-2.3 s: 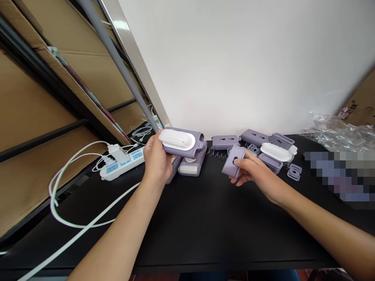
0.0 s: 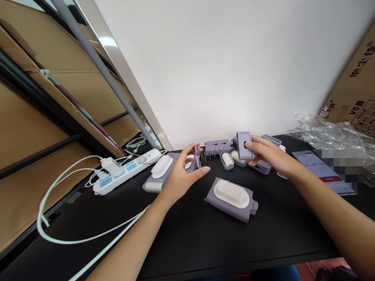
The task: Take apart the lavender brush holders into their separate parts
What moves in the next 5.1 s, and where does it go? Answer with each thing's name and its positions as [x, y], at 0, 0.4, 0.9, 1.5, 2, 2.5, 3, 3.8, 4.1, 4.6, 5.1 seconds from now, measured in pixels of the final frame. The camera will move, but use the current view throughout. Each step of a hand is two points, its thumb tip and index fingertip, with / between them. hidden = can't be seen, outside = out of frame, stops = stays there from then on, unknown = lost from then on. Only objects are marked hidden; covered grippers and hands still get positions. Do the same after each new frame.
lavender end collar: [245, 145] [245, 142] [262, 125] [257, 133] [237, 155] [235, 157] [258, 129] [252, 140] [253, 144] [248, 148] [244, 148]
metal coil spring: [216, 154] [218, 149] [236, 121] [229, 126] [194, 146] [192, 146] [189, 127] hidden hidden hidden hidden
small lavender pusher plate: [198, 157] [197, 154] [215, 157] hidden hidden hidden hidden hidden hidden hidden hidden
left hand: [208, 165]/[199, 145] [200, 155]/[201, 150] [226, 163]/[217, 151] [216, 152]/[217, 151] [224, 156]/[219, 149] [219, 150]/[216, 148] [198, 141]/[199, 143] [195, 151]/[195, 147] [199, 163]/[191, 147] [197, 164]/[193, 148] [202, 155]/[206, 150]
right hand: [243, 143]/[244, 151] [244, 153]/[240, 139] [257, 135]/[258, 123] [250, 138]/[252, 132] [231, 167]/[231, 152] [231, 164]/[230, 152] [255, 131]/[256, 128] [251, 142]/[253, 129] [251, 146]/[253, 137] [249, 152]/[249, 141] [223, 213]/[215, 176]

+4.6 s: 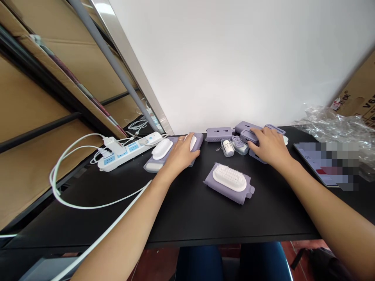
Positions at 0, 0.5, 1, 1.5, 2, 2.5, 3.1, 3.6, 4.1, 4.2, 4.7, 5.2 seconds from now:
lavender holder body: [229, 184] [229, 184] [217, 155] [227, 162] [226, 167] [231, 168] [237, 167] [238, 167] [236, 165] stops
white oval brush head: [230, 177] [230, 177] [235, 158] [244, 158] [239, 151] [244, 151] [248, 150] [246, 147] [245, 146] stops
left hand: [198, 149]/[194, 134] [203, 139]/[207, 135] [194, 149]/[209, 133] [226, 191]/[223, 138] [237, 174]/[217, 138] [243, 175]/[222, 141] [240, 172]/[227, 141] [240, 172]/[229, 142] [241, 173]/[227, 140] [240, 172]/[224, 138] [239, 170]/[221, 136] [238, 170]/[224, 137]
right hand: [250, 140]/[251, 130] [219, 195]/[214, 161] [226, 175]/[228, 133] [223, 181]/[227, 138] [239, 157]/[227, 136] [243, 156]/[229, 137] [243, 151]/[231, 142] [241, 144]/[231, 144] [239, 144]/[230, 143] [238, 145]/[230, 144] stops

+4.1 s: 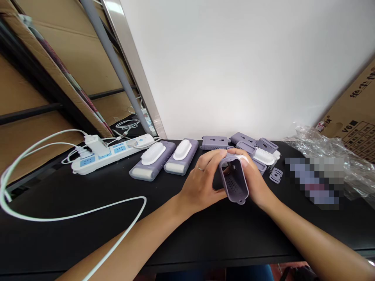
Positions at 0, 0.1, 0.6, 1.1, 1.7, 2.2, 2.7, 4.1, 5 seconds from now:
lavender holder body: [234, 178] [233, 177] [230, 175] [232, 176] [231, 175] [227, 170] [223, 187] [208, 165] [207, 162]
white oval brush head: [243, 159] [243, 159] [241, 159] [241, 158] [241, 157] [242, 160] [259, 148] [248, 170] [231, 176]
left hand: [238, 186]/[229, 152] [237, 185]/[226, 150] [236, 183]/[223, 148] [235, 183]/[226, 149] [234, 181]/[224, 148] [234, 182]/[219, 145] [229, 172]/[232, 177] [216, 166]/[204, 181] [186, 147]/[182, 140]
right hand: [239, 156]/[227, 154] [238, 157]/[227, 155] [236, 157]/[229, 155] [235, 157]/[229, 156] [236, 156]/[229, 156] [241, 152]/[233, 154] [279, 131]/[254, 139] [243, 149]/[243, 145] [224, 176]/[218, 170]

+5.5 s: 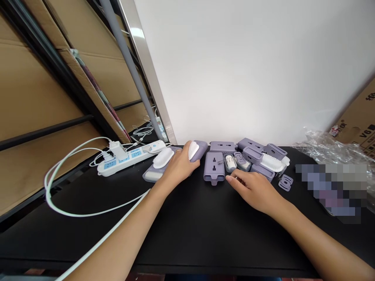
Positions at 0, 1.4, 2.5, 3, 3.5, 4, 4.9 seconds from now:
lavender holder with white brush: [192, 154] [226, 158] [192, 140] [195, 141] [202, 145] [213, 158] [212, 155]
clear plastic cap: hidden [254, 158] [256, 158] [229, 181] [228, 188] stops
small white roller: hidden [253, 157] [209, 129] [212, 130] [223, 137] [239, 166] [240, 167]
lavender end collar: hidden [246, 158] [204, 133] [208, 134] [218, 140] [232, 164] [233, 167]
left hand: [197, 160]/[189, 141] [210, 145]/[208, 149] [178, 138]/[180, 139] [180, 138]/[183, 140] [188, 137]/[192, 141] [200, 141]/[205, 149] [199, 144]/[202, 137]
right hand: [227, 176]/[238, 187] [247, 156]/[242, 156] [254, 152]/[258, 138] [232, 182]/[240, 180] [234, 174]/[232, 160] [234, 175]/[231, 153] [234, 174]/[230, 153]

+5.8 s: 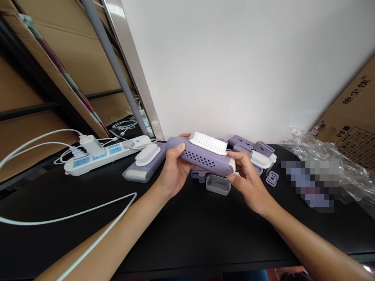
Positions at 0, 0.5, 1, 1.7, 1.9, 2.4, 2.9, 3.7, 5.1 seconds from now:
lavender holder with white brush: [201, 155] [201, 156] [202, 157] [195, 152] [193, 148] [183, 142] [185, 143] [201, 154] [211, 157]
small white roller: [232, 165] [229, 168] [231, 173] [226, 169] [226, 159] [225, 173] [216, 187] stops
lavender end collar: [225, 166] [224, 167] [224, 171] [217, 162] [215, 154] [204, 144] [206, 145] [225, 163] [192, 169]
left hand: [183, 143]/[189, 137] [184, 143]/[190, 137] [187, 145]/[192, 139] [180, 140]/[187, 138] [177, 137]/[183, 138] [169, 135]/[175, 140] [171, 135]/[177, 141] [184, 140]/[190, 138] [195, 146]/[213, 156]
right hand: [226, 175]/[224, 157] [219, 178]/[221, 148] [223, 182]/[217, 155] [222, 177]/[218, 150] [224, 164]/[219, 151] [219, 173]/[220, 169] [218, 172]/[217, 165] [225, 171]/[226, 154] [244, 150]/[243, 138]

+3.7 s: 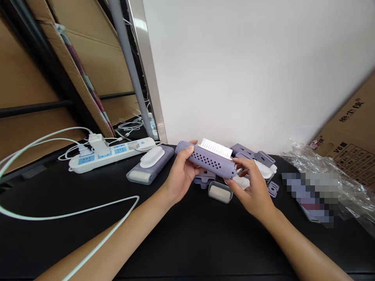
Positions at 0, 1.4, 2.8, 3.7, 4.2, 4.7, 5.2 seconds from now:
lavender holder with white brush: [207, 159] [217, 163] [211, 164] [199, 152] [180, 141] [184, 144] [184, 144]
lavender end collar: [230, 169] [198, 174] [230, 180] [227, 177] [231, 170] [244, 160] [238, 171]
left hand: [192, 145]/[197, 143] [202, 151]/[218, 162] [196, 144]/[193, 147] [182, 135]/[180, 145] [168, 130]/[167, 137] [171, 138]/[172, 142] [172, 140]/[174, 143]
right hand: [229, 178]/[231, 161] [248, 158]/[247, 146] [227, 183]/[224, 165] [227, 178]/[226, 163] [230, 169]/[232, 156] [243, 160]/[250, 163] [235, 171]/[237, 163]

